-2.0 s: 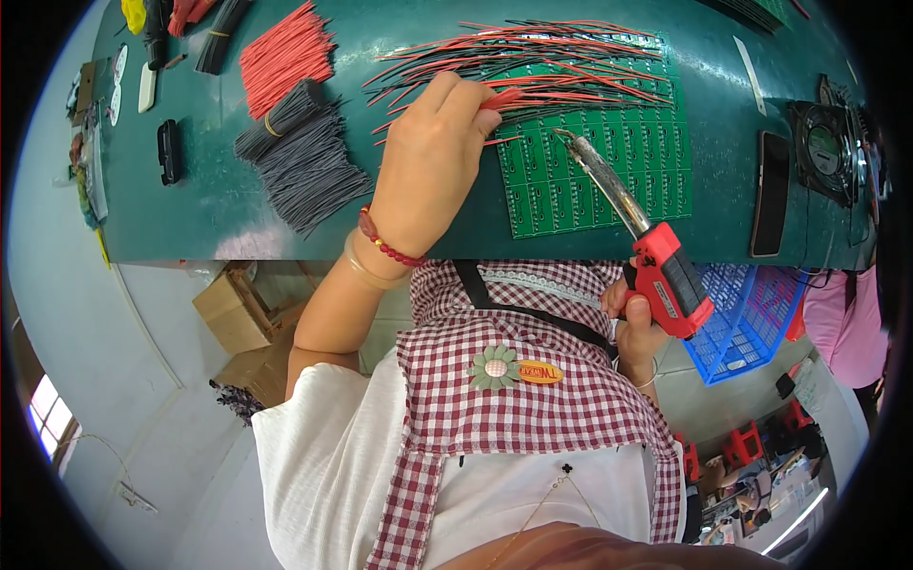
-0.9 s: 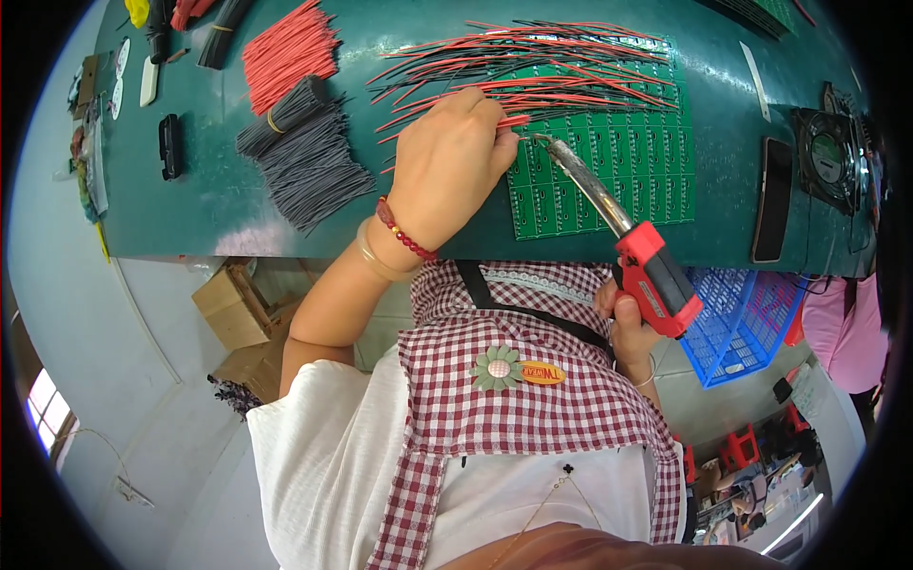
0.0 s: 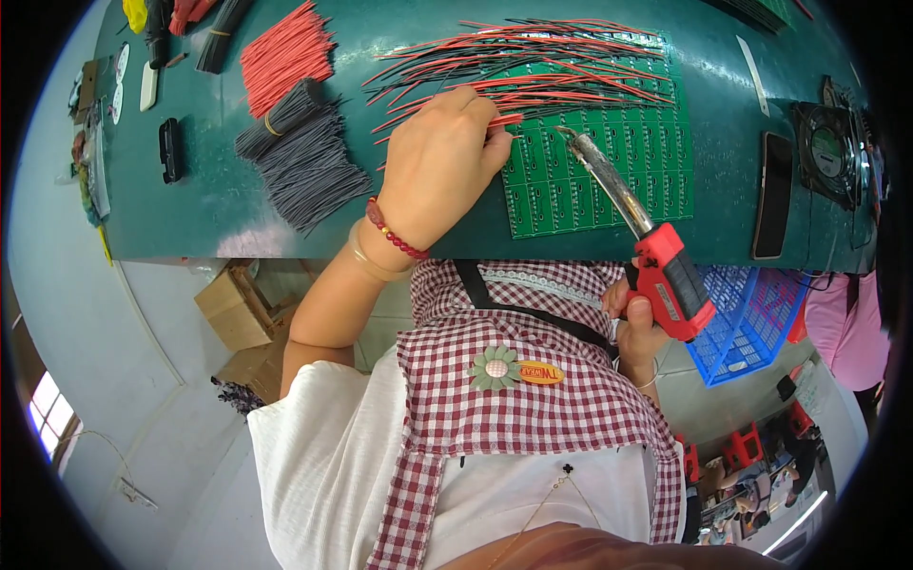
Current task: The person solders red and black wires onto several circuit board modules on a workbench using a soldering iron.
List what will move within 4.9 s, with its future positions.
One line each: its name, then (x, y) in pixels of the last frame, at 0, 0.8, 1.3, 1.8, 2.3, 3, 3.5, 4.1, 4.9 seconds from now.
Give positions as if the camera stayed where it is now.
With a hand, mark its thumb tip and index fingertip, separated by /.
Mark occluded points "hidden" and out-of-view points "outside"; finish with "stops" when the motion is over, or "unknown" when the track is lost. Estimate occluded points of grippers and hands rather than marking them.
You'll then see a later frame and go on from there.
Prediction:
handful of red wires: (501, 121) (519, 117) (523, 119) (524, 121) (527, 118) (552, 121) stops
left hand: (498, 135)/(486, 127) (522, 124)/(504, 119) (523, 131)/(505, 123) (522, 132)/(506, 122) (521, 129)/(509, 122) (546, 126)/(538, 120) stops
right hand: (632, 302)/(636, 257) (633, 300)/(635, 254) (621, 298)/(623, 262) (632, 307)/(632, 265) (641, 304)/(639, 255) (628, 296)/(623, 271) (638, 304)/(633, 269) (629, 302)/(628, 267) (643, 304)/(641, 256)

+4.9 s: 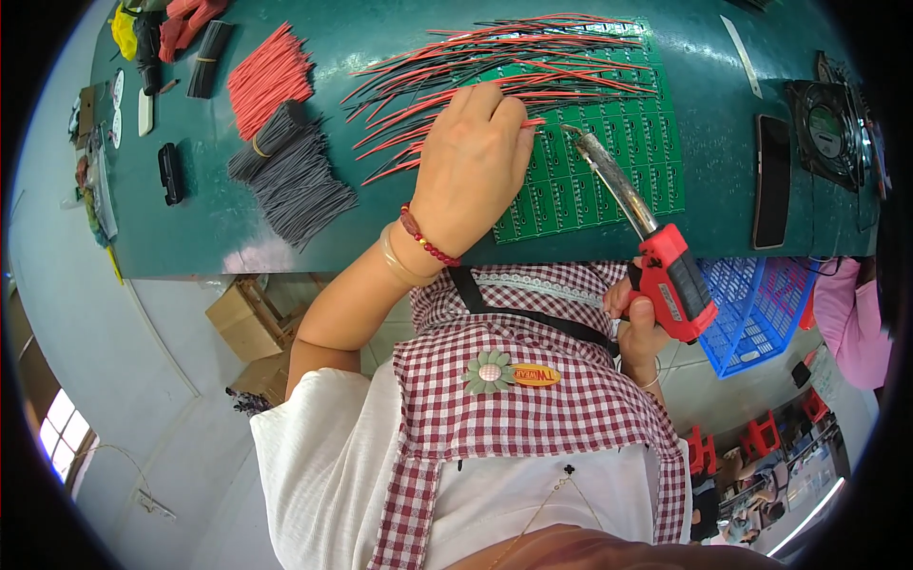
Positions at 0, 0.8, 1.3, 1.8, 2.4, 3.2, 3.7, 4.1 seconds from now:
handful of red wires: (531, 123) (528, 121) (527, 122) (526, 122) (541, 100) (542, 115) stops
left hand: (527, 126)/(515, 123) (522, 126)/(512, 123) (521, 125)/(511, 123) (520, 125)/(511, 121) (529, 106)/(527, 93) (541, 122)/(526, 115) unknown

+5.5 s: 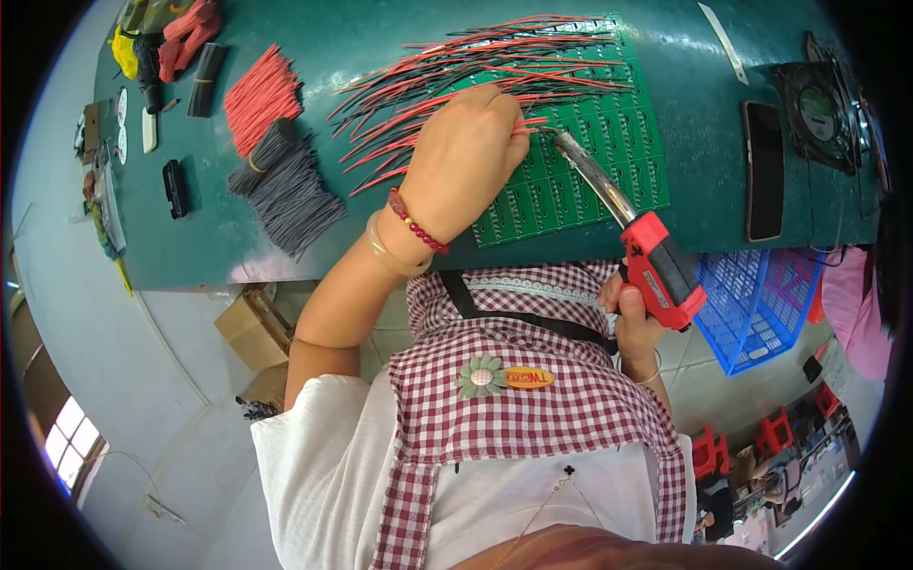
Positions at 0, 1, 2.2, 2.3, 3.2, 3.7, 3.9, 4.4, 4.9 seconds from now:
red soldering gun: (646, 245) (665, 250) (692, 243) (693, 241) (660, 239) (654, 246) (667, 250) (679, 248) (681, 250)
handful of red wires: (528, 124) (530, 120) (392, 124) (402, 118) (533, 117) (537, 115) (537, 114) (543, 106) (548, 86)
left hand: (518, 133)/(507, 123) (516, 129)/(502, 121) (423, 131)/(395, 93) (429, 120)/(412, 92) (532, 119)/(513, 118) (532, 121)/(512, 118) (529, 121)/(514, 116) (531, 114)/(519, 109) (539, 95)/(523, 89)
right hand: (623, 287)/(614, 284) (640, 295)/(640, 246) (666, 290)/(660, 239) (667, 288)/(661, 238) (638, 286)/(636, 244) (630, 290)/(623, 278) (642, 292)/(632, 268) (656, 292)/(650, 245) (657, 293)/(652, 246)

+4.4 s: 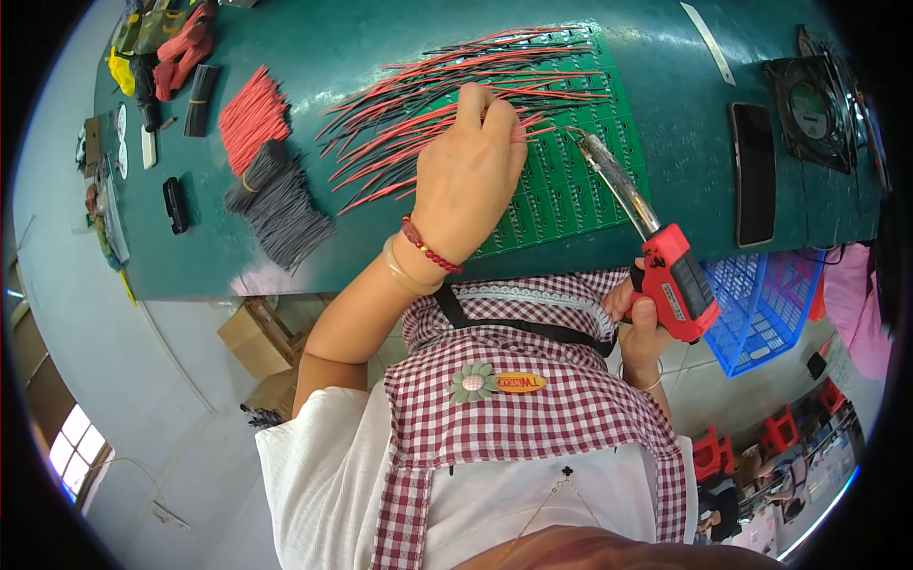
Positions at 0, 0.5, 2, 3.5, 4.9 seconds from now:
handful of red wires: (528, 123) (531, 103) (534, 124) (563, 120) (565, 119)
left hand: (516, 131)/(504, 126) (522, 113)/(506, 107) (524, 128)/(516, 126) (554, 126)/(539, 133) (554, 121)/(539, 125)

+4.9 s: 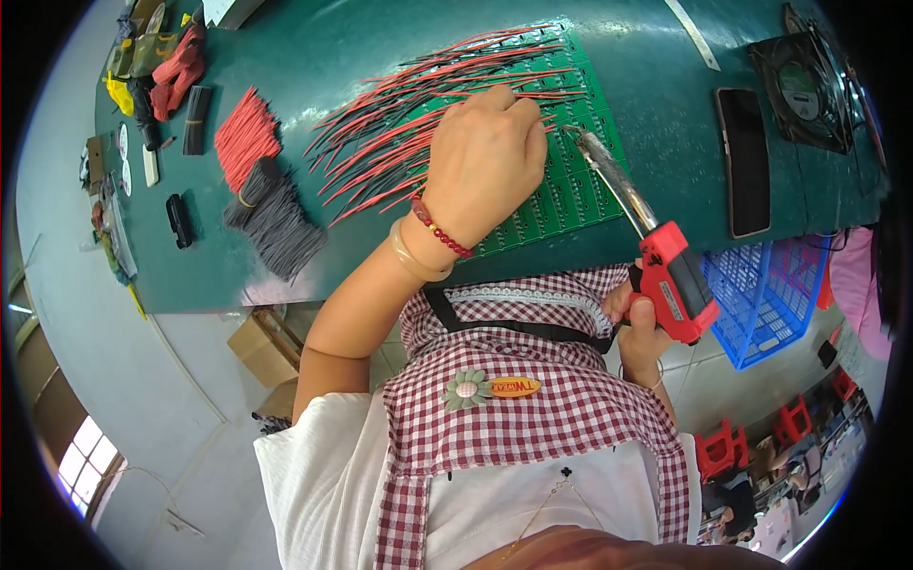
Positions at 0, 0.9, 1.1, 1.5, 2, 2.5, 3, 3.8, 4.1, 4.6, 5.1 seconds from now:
red soldering gun: (665, 255) (676, 254) (676, 253) (668, 248) (672, 257) (676, 255) (676, 255) (674, 244) (668, 243) (666, 246) (684, 253)
handful of red wires: (546, 121) (540, 99) (566, 125) (564, 115) (566, 124) hidden hidden (586, 127) stops
left hand: (535, 124)/(521, 129) (531, 109)/(517, 113) (555, 119)/(538, 121) (550, 120)/(535, 128) (553, 120)/(536, 130) (556, 126)/(542, 131) (499, 144)/(487, 139) (577, 135)/(566, 130) (573, 129)/(562, 126) stops
right hand: (636, 299)/(630, 257) (651, 298)/(646, 252) (650, 296)/(646, 251) (645, 292)/(640, 253) (644, 298)/(642, 256) (651, 288)/(650, 252) (656, 294)/(651, 275) (652, 284)/(651, 249) (647, 284)/(644, 254) (645, 286)/(642, 258) (659, 292)/(655, 251)

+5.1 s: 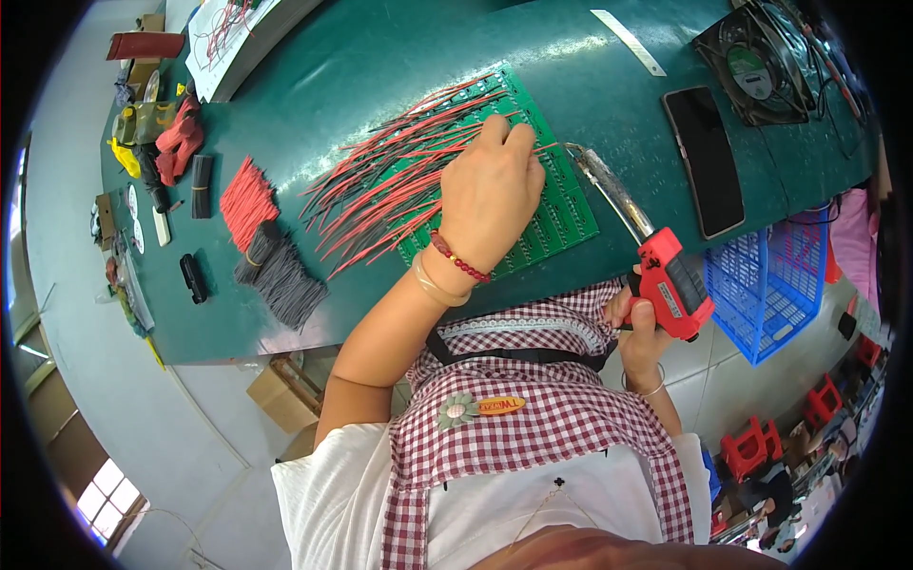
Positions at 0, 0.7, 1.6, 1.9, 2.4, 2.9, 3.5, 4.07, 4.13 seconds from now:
red soldering gun: (662, 259) (646, 248) (659, 251) (666, 250) (679, 248) (681, 248) (727, 231) (758, 213) (777, 214)
left hand: (529, 159)/(520, 158) (532, 154)/(519, 156) (528, 155)/(521, 153) (527, 155)/(520, 153) (529, 156)/(513, 156) (506, 163)/(487, 161) (251, 236)/(252, 234) (289, 274)/(283, 273) (291, 276)/(285, 275)

